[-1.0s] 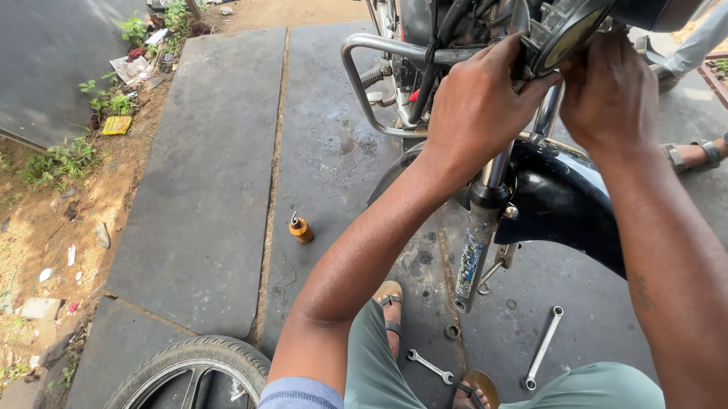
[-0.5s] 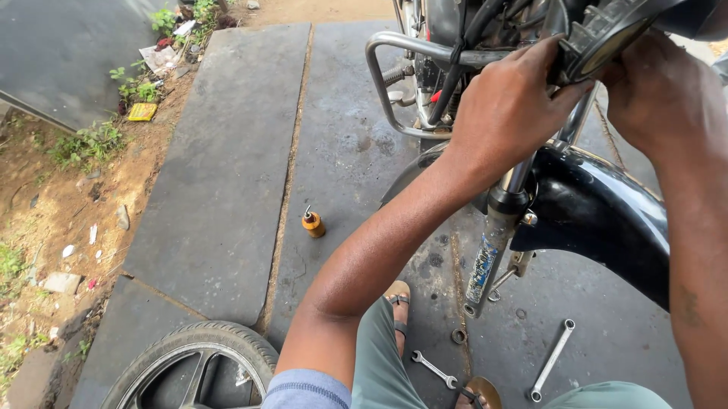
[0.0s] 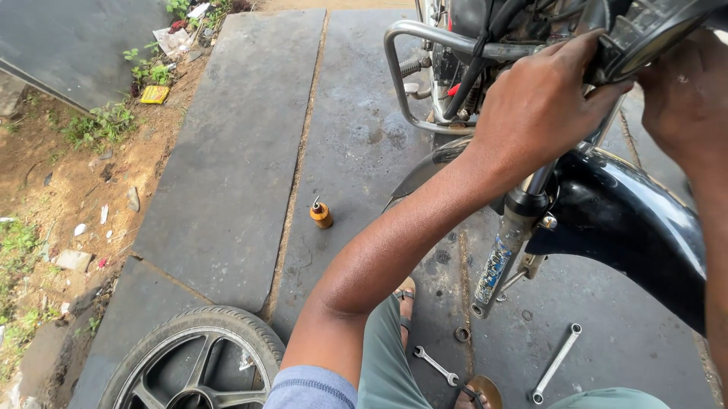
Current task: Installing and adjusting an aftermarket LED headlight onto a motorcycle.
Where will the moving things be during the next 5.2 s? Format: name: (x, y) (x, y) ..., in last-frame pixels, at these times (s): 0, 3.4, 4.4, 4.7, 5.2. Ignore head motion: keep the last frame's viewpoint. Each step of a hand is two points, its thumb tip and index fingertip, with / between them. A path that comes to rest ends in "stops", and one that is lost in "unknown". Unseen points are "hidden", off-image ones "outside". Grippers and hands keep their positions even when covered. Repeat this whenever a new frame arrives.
round black LED light: (643, 40) (645, 45) hidden hidden (665, 96)
short open-end wrench: (436, 366) (436, 366) (436, 366) (436, 366) (410, 368)
left hand: (627, 85)/(596, 29) (630, 92)/(595, 63) (617, 141)/(588, 134) (580, 166)/(562, 159) (619, 133)/(603, 91)
right hand: (657, 72)/(656, 63) (635, 94)/(635, 67) (613, 323)/(602, 321) (497, 335)/(497, 334) (426, 369)/(425, 365)

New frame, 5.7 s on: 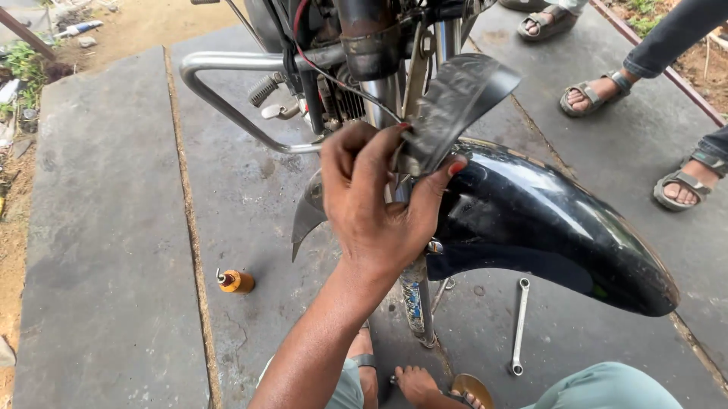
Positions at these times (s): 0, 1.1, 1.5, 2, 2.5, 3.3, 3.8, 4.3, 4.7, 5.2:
round black LED light: (457, 105) (410, 12) (407, 17) (412, 5) (419, 10) (423, 11) hidden hidden hidden hidden
short open-end wrench: hidden (448, 42) hidden hidden hidden (402, 112) outside (538, 403) (519, 369) (519, 369)
offset ring spanner: hidden hidden hidden hidden hidden hidden hidden outside outside (525, 394)
left hand: (452, 164)/(401, 127) (406, 34)/(371, 13) (398, 33)/(365, 20) (411, 35)/(360, 6) (419, 25)/outside (418, 31)/outside (466, 81)/(461, 43) (573, 158)/(570, 143) (506, 169)/(504, 159) (509, 152)/(505, 142)
right hand: (409, 385)/(407, 378) (486, 82)/(475, 66) (444, 43)/(428, 27) (436, 56)/(421, 57) (453, 59)/(439, 45) (425, 101)/(402, 104) outside (546, 407)/(550, 402) outside (522, 400)/(524, 396)

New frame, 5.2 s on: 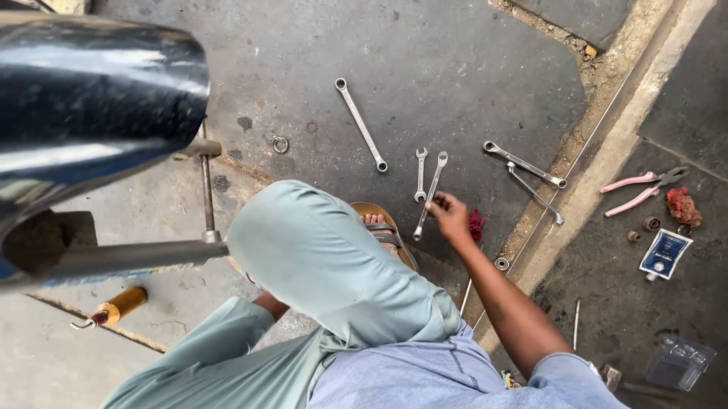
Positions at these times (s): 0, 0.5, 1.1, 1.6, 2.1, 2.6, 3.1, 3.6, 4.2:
offset ring spanner: (430, 195) (646, 202) outside outside outside outside hidden hidden hidden
left hand: (126, 3)/outside outside unknown
right hand: (428, 204)/(430, 198) (593, 209)/(587, 188) outside outside outside outside outside outside outside

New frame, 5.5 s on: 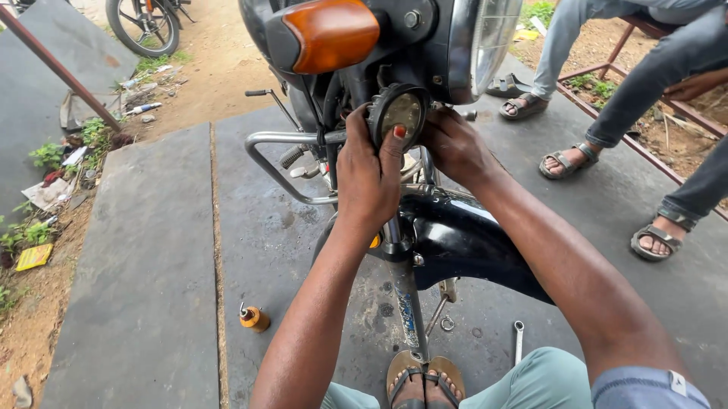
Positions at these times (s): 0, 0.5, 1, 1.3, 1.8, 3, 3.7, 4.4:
round black LED light: (399, 117) (399, 116) (400, 117) (401, 120) (403, 118) (416, 121) (412, 120) (418, 113)
offset ring spanner: (448, 111) (450, 127) (457, 119) (462, 114) hidden hidden hidden (467, 133)
left hand: (398, 127)/(372, 105) (396, 129)/(372, 108) (398, 130)/(373, 108) (400, 130)/(377, 109) (402, 130)/(378, 106) (415, 133)/(389, 114) (410, 142)/(380, 114) (412, 145)/(399, 115)
right hand: (421, 137)/(414, 127) (413, 140)/(411, 119) (428, 141)/(421, 124) (419, 137)/(415, 130) (419, 134)/(420, 120) (418, 144)/(413, 132) (412, 135)/(419, 111) (417, 137)/(417, 123)

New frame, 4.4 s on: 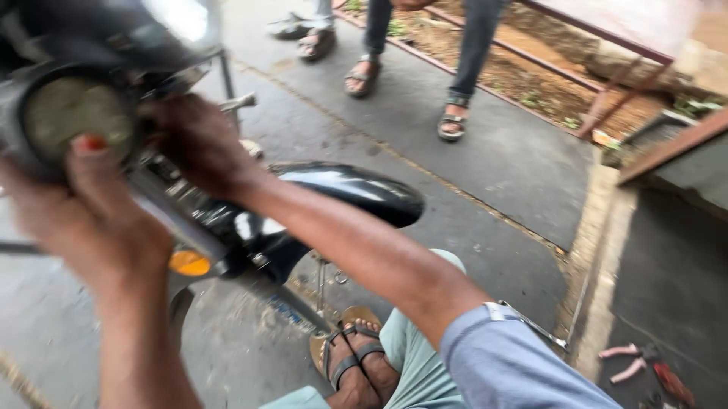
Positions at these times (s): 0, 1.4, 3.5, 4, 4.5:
round black LED light: (74, 119) (93, 138) hidden hidden (66, 127)
offset ring spanner: (216, 110) (181, 127) (151, 119) (137, 108) hidden
left hand: (94, 167)/(46, 132) (81, 176)/(117, 168) unknown
right hand: (155, 138)/(145, 121) (148, 145)/(138, 109) (149, 138)/(145, 104) (136, 135)/(143, 106) (127, 159)/(113, 128)

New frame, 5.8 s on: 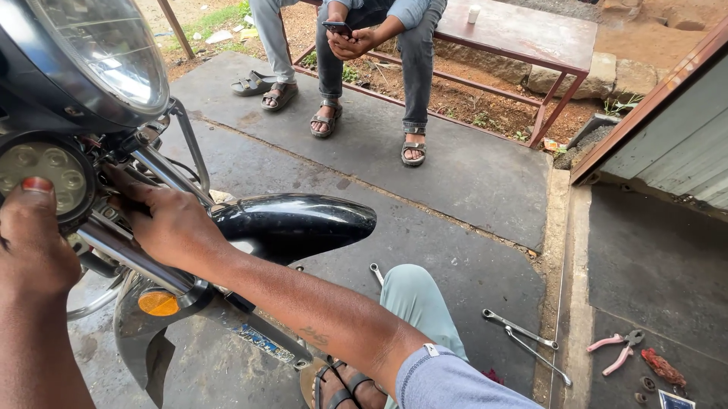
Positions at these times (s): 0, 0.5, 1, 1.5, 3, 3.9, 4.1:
round black LED light: (43, 180) (36, 183) (25, 196) (23, 197) (15, 183) outside (4, 182)
offset ring spanner: hidden (161, 271) (179, 263) (164, 258) (180, 247) (157, 245) (153, 247)
left hand: (38, 185)/(67, 180) (45, 186)/(42, 165) (38, 207)/outside (40, 205)/outside (43, 192)/outside (19, 187)/outside (26, 185)/outside
right hand: (119, 205)/(98, 161) (112, 213)/(103, 168) (113, 209)/(101, 168) (129, 193)/(108, 176) (160, 211)/(148, 235) (172, 239)/(150, 260) (167, 240)/(144, 259)

